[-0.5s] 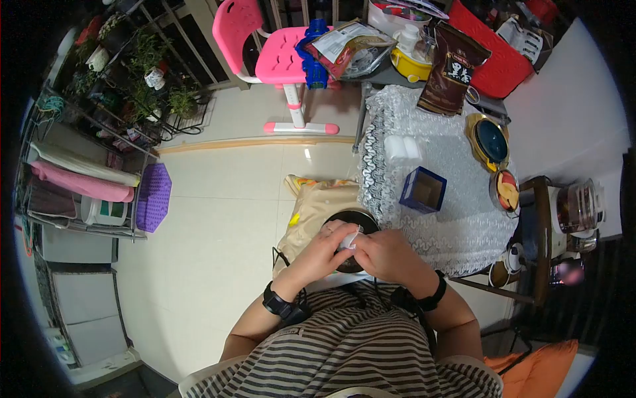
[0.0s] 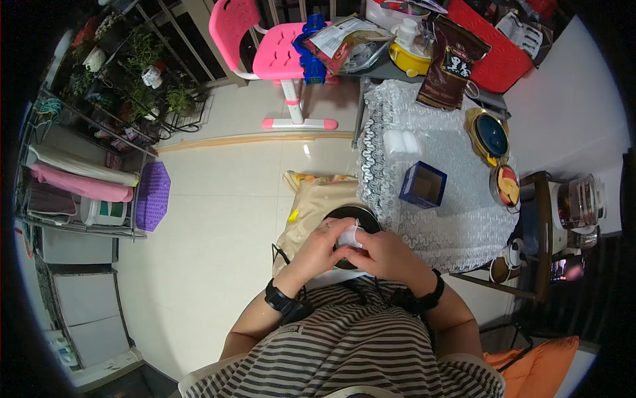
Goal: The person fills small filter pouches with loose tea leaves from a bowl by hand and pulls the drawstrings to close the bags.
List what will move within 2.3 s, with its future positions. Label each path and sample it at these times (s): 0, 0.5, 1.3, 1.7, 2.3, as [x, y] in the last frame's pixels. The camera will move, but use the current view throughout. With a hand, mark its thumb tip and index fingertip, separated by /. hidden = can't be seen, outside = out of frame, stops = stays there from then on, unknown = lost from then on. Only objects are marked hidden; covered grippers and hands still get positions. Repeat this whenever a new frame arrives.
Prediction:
small white filter pouch: [349, 236] [348, 241] [324, 236] [326, 233] [342, 231]
left hand: [349, 249]/[354, 224] [344, 246]/[353, 228] [332, 240]/[330, 221] [328, 239]/[333, 217] [337, 242]/[346, 217]
right hand: [348, 255]/[357, 246] [340, 264]/[344, 258] [358, 252]/[356, 235] [355, 243]/[350, 230] [360, 242]/[357, 228]

